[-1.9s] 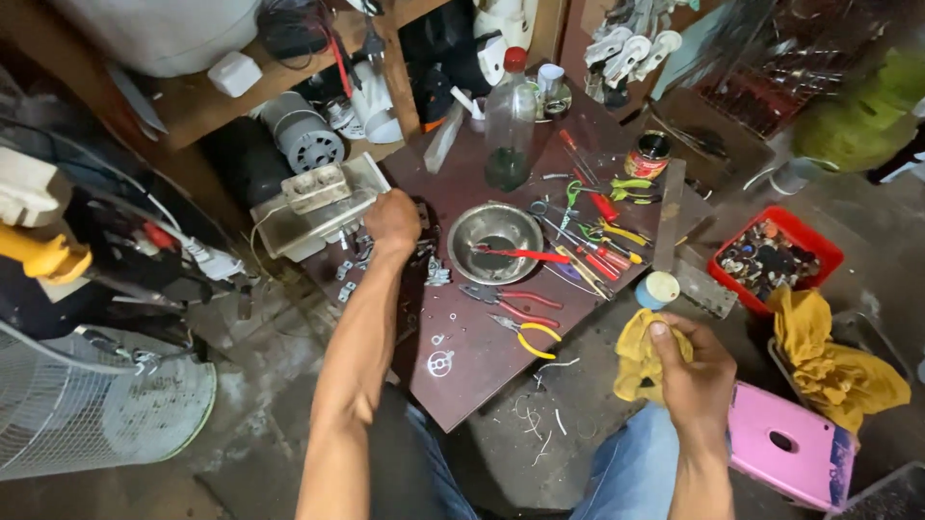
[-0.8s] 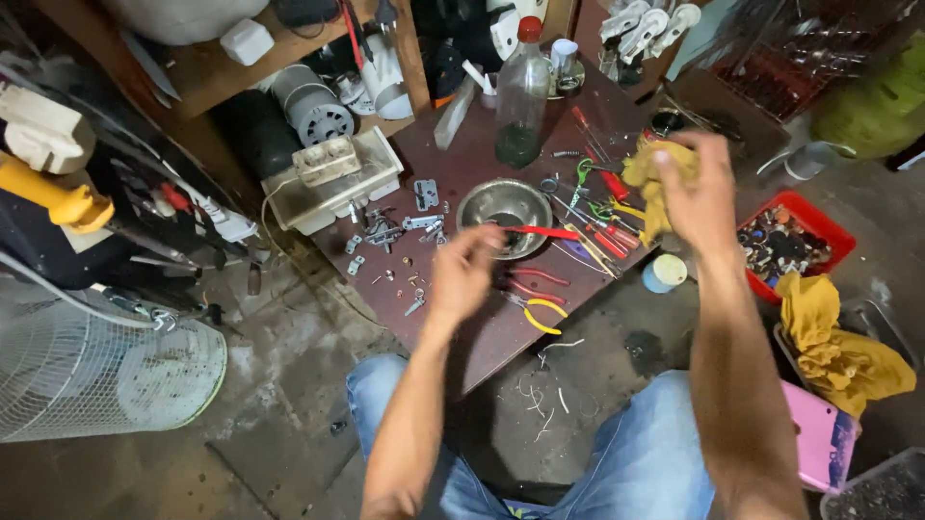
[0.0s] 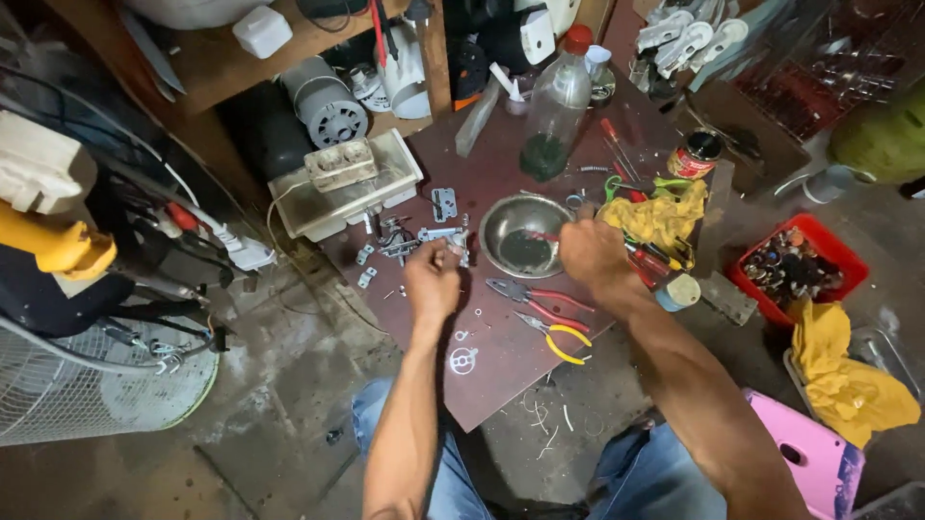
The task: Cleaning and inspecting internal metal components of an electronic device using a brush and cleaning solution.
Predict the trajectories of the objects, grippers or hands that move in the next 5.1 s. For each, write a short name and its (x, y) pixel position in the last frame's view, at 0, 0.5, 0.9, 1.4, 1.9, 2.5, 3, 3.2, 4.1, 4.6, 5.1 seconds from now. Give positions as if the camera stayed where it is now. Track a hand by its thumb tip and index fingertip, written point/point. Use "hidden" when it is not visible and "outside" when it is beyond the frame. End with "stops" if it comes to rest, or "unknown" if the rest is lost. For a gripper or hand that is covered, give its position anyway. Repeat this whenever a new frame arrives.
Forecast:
red toothbrush: (549, 240) (565, 261) (578, 250) (581, 247) (579, 258) (550, 234) (551, 260) (556, 254) (569, 237) (550, 249) (559, 259)
small silver metal component: (457, 251) (521, 246) (525, 243) (529, 247) (531, 247) (518, 233) (515, 234) (523, 232) (513, 230) (504, 235) (521, 245)
left hand: (454, 254)/(451, 245) (526, 251)/(517, 237) (530, 250)/(521, 240) (533, 253)/(526, 242) (528, 247)/(524, 242) (504, 230)/(510, 213) (502, 220)/(511, 206) (512, 225)/(520, 214) (529, 242)/(515, 208) (507, 240)/(505, 214) (528, 254)/(519, 233)
right hand: (570, 247)/(570, 250) (573, 275)/(561, 264) (584, 270)/(578, 258) (584, 268)/(578, 256) (580, 278)/(575, 265) (560, 259)/(558, 255) (561, 280)/(557, 270) (556, 278)/(553, 269) (576, 253)/(572, 245) (569, 259)/(566, 263) (562, 271)/(559, 264)

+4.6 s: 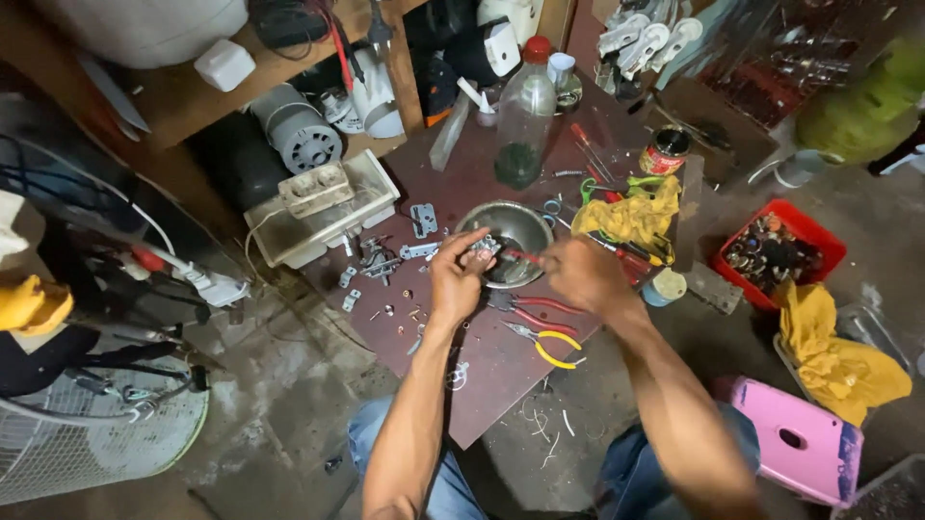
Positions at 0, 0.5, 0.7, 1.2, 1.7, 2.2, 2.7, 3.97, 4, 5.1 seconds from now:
red toothbrush: (530, 259) (538, 268) (546, 253) (559, 268) stops
small silver metal component: (486, 247) (503, 256) (502, 252) (490, 249) (492, 247) (510, 254) (514, 257) (525, 265) (523, 264) (517, 267)
thin metal rod with looped end: hidden hidden hidden (592, 288) (587, 306) (636, 288) (578, 273) (569, 246) stops
left hand: (489, 252)/(485, 226) (512, 263)/(500, 244) (506, 260)/(496, 241) (494, 255)/(487, 235) (496, 255)/(488, 236) (512, 262)/(508, 244) (517, 267)/(512, 247) (531, 280)/(514, 233) (529, 278)/(513, 232) (523, 280)/(511, 241)
right hand: (551, 266)/(549, 270) (546, 278)/(542, 272) (550, 266)/(547, 262) (625, 302)/(622, 301) (615, 321)/(613, 322) (661, 293)/(660, 297) (603, 280)/(604, 278) (612, 231)/(615, 223) (612, 230)/(615, 222) (604, 225)/(604, 226)

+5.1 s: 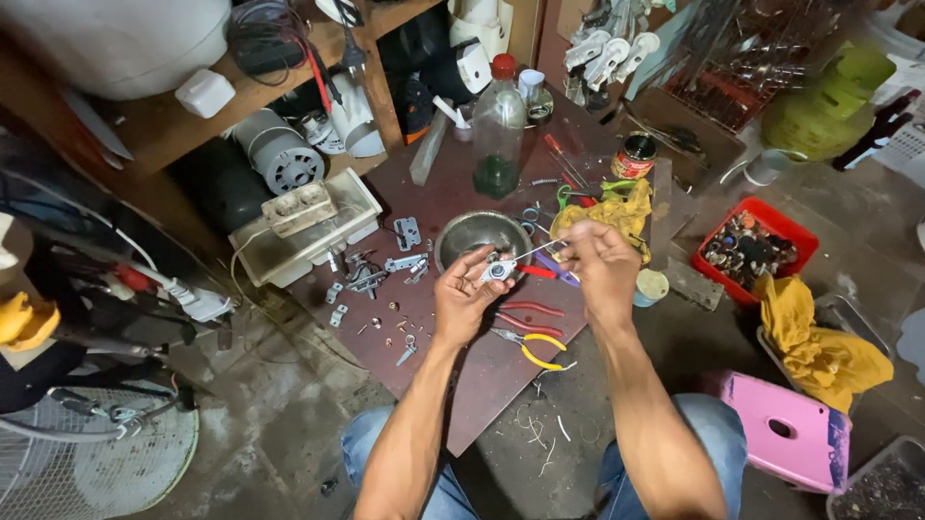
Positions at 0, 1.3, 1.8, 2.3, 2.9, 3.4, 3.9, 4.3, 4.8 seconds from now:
red toothbrush: (532, 270) (520, 250) (510, 258) stops
small silver metal component: (497, 270) (460, 249) (465, 250) (473, 253) (489, 260) stops
thin metal rod with looped end: (541, 247) (482, 200) (490, 203) (503, 215) (529, 221) (529, 221) (528, 221) (529, 227) (533, 215)
left hand: (503, 282)/(490, 246) (466, 257)/(448, 232) (473, 258)/(455, 236) (483, 264)/(461, 233) (496, 271)/(475, 240) stops
right hand: (576, 224)/(576, 225) (544, 262)/(534, 255) (532, 275)/(519, 266) (507, 217)/(513, 207) (552, 194)/(537, 200) (554, 197)/(538, 200) (540, 208)/(531, 208) stops

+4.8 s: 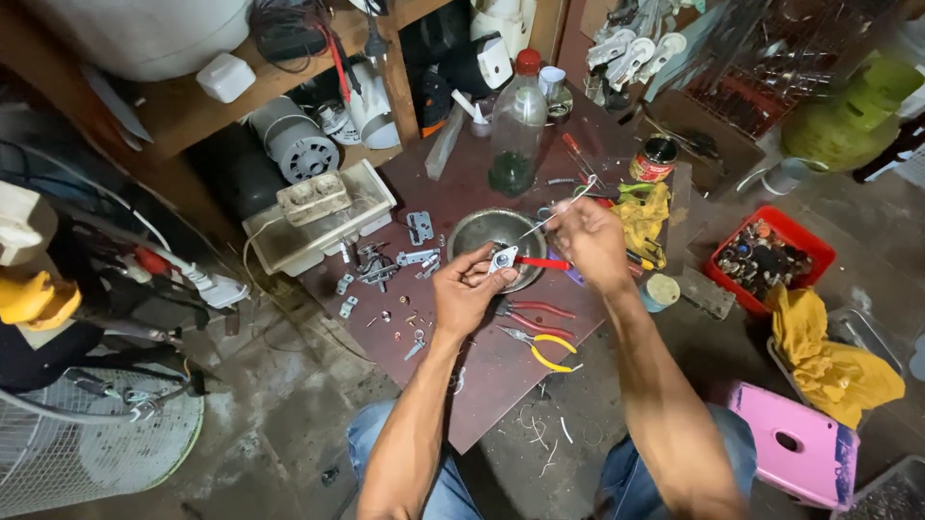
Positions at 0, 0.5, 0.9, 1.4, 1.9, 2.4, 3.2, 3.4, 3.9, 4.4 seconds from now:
red toothbrush: (538, 263) (538, 263) (538, 263) (538, 263) (538, 263) (520, 257) (541, 260) (544, 250) (533, 255) (544, 257)
small silver metal component: (503, 260) (502, 255) (500, 262) (504, 263) (477, 248) (473, 247) (486, 239) (485, 237) (493, 225) (492, 233)
thin metal rod with looped end: (552, 217) (565, 218) (533, 251) (575, 223) (611, 199) hidden hidden hidden hidden hidden
left hand: (511, 274)/(489, 243) (515, 272)/(483, 234) (514, 275)/(493, 240) (514, 278)/(498, 245) (488, 260)/(463, 230) (460, 246)/(459, 234) (494, 240)/(471, 233) (498, 229)/(476, 229) (495, 237)/(480, 209) (484, 233)/(484, 214)
right hand: (562, 206)/(554, 212) (575, 212)/(565, 215) (540, 234)/(532, 244) (526, 242)/(523, 252) (588, 217)/(580, 226) (527, 268)/(532, 263) (547, 282)/(545, 278) (547, 271)/(543, 270) (538, 274)/(532, 270) (544, 287)/(535, 266)

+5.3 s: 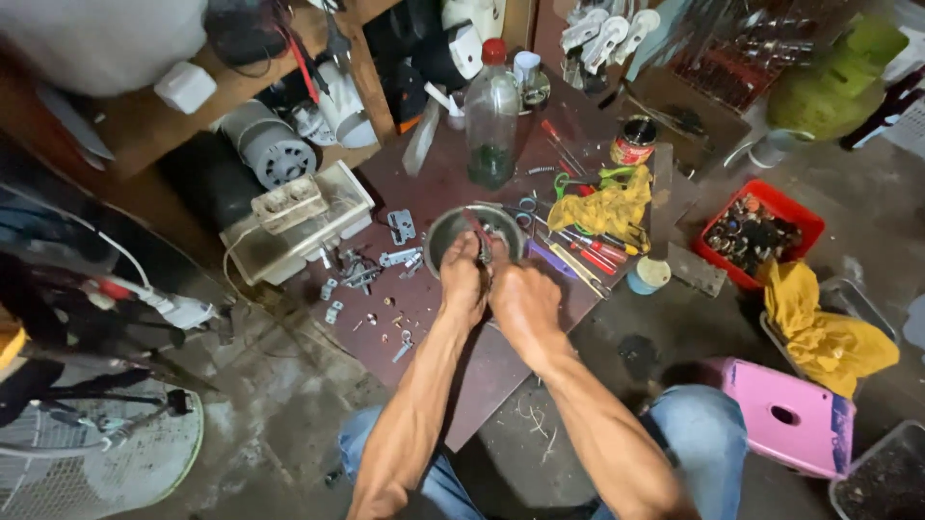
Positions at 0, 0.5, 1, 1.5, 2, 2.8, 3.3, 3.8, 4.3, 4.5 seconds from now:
red toothbrush: (484, 241) (486, 251) (479, 261) (480, 253) (482, 245) (485, 255) (488, 254) (505, 225) (501, 247) (503, 246)
small silver metal component: (484, 247) (476, 243) (474, 243) (474, 238) (467, 238) (468, 239) (471, 238) (473, 233) (463, 232) (476, 230)
left hand: (471, 237)/(476, 236) (460, 235)/(466, 229) (457, 234)/(467, 227) (465, 234)/(473, 228) (466, 233)/(461, 227) (468, 230)/(465, 230) (466, 234)/(464, 231) (462, 229)/(462, 224) (443, 227)/(452, 223) (457, 228)/(465, 229)
right hand: (495, 276)/(493, 245) (505, 298)/(491, 267) (488, 303)/(478, 274) (494, 306)/(486, 269) (495, 292)/(484, 259) (493, 305)/(486, 272) (497, 318)/(492, 276) (516, 277)/(507, 229) (513, 270)/(506, 263) (517, 288)/(509, 266)

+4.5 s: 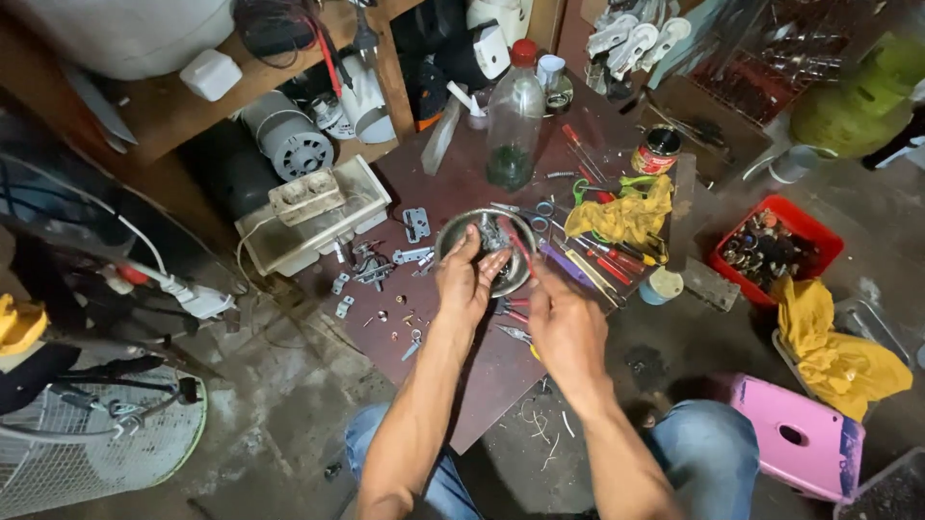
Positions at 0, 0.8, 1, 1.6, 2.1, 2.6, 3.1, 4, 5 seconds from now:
red toothbrush: (523, 253) (509, 258) (508, 261) (512, 258) (524, 247) (535, 257) (511, 274) (513, 247) (497, 265)
small silver metal component: (491, 234) (499, 254) (499, 254) (501, 252) (485, 241) (482, 234) (494, 253) (478, 238) (493, 250)
left hand: (472, 230)/(480, 232) (490, 239)/(491, 234) (489, 236)/(494, 231) (493, 237)/(489, 233) (468, 233)/(482, 227) (467, 228)/(476, 230) (481, 238)/(494, 237) (467, 232)/(473, 220) (475, 242)/(477, 228)
right hand: (533, 295)/(526, 272) (508, 301)/(508, 271) (511, 312)/(510, 276) (500, 297)/(506, 286) (535, 270)/(527, 266) (551, 283)/(539, 264) (518, 321)/(511, 281) (535, 278)/(523, 271) (505, 312)/(496, 276)

